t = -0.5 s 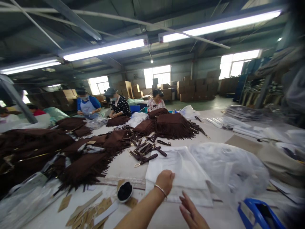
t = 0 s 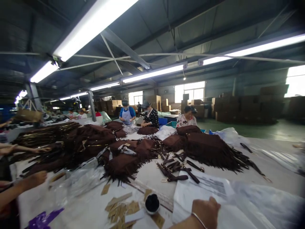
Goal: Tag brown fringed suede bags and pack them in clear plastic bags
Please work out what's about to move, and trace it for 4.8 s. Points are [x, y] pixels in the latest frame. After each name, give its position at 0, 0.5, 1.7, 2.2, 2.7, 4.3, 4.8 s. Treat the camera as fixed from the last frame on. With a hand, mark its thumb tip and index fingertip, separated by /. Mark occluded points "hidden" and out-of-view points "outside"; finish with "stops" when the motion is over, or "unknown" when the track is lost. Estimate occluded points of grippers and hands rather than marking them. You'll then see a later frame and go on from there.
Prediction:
clear plastic bag: [207, 200] outside outside outside outside outside outside
left hand: [219, 209]/[214, 206] outside/[191, 227] outside outside outside outside unknown

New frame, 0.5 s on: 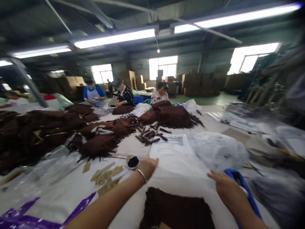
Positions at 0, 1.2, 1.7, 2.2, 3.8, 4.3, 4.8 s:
brown fringed suede bag: [176, 212] outside outside outside [177, 196] stops
clear plastic bag: [179, 164] [178, 178] [188, 228] outside [178, 205] stops
left hand: [157, 167]/[158, 166] [145, 190]/[150, 197] outside outside outside unknown
right hand: [217, 186]/[207, 176] [209, 220]/[208, 216] unknown

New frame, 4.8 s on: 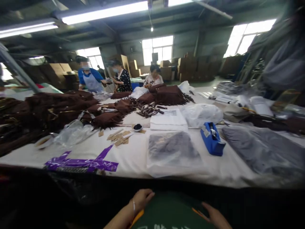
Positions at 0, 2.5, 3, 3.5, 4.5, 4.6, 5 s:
brown fringed suede bag: [173, 148] [173, 148] [169, 143] [172, 149] [171, 147] [171, 153] [171, 161]
clear plastic bag: [173, 154] [173, 154] [168, 151] [172, 156] [172, 151] [172, 156] [171, 162]
right hand: [201, 214]/[200, 207] [215, 107]/[214, 107] [169, 154]/[165, 150] unknown

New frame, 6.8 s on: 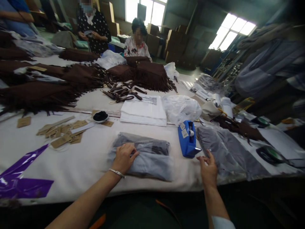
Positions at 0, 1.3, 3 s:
strip of clear tape: [202, 153] [156, 130] [131, 145]
left hand: [138, 154]/[135, 155] [137, 152]/[135, 154] [124, 155]/[120, 158]
right hand: [202, 159]/[210, 154] [155, 141]/[160, 126] [132, 145]/[137, 138]

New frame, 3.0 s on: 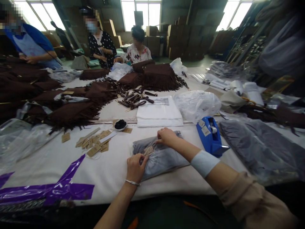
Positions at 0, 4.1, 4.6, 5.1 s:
brown fringed suede bag: [75, 114] hidden [68, 104] [116, 125]

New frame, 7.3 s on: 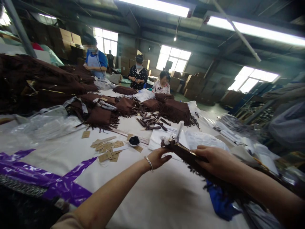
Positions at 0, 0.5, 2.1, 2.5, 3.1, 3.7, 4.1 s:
brown fringed suede bag: [205, 169] [176, 187] [152, 160] [176, 188] stops
brown paper hang tag: hidden [154, 173] [154, 173] [154, 173] [142, 181] [127, 192] [117, 195]
left hand: [171, 159]/[174, 154] [129, 182]/[134, 177] unknown
right hand: [197, 162]/[188, 159] [170, 211]/[166, 196] unknown

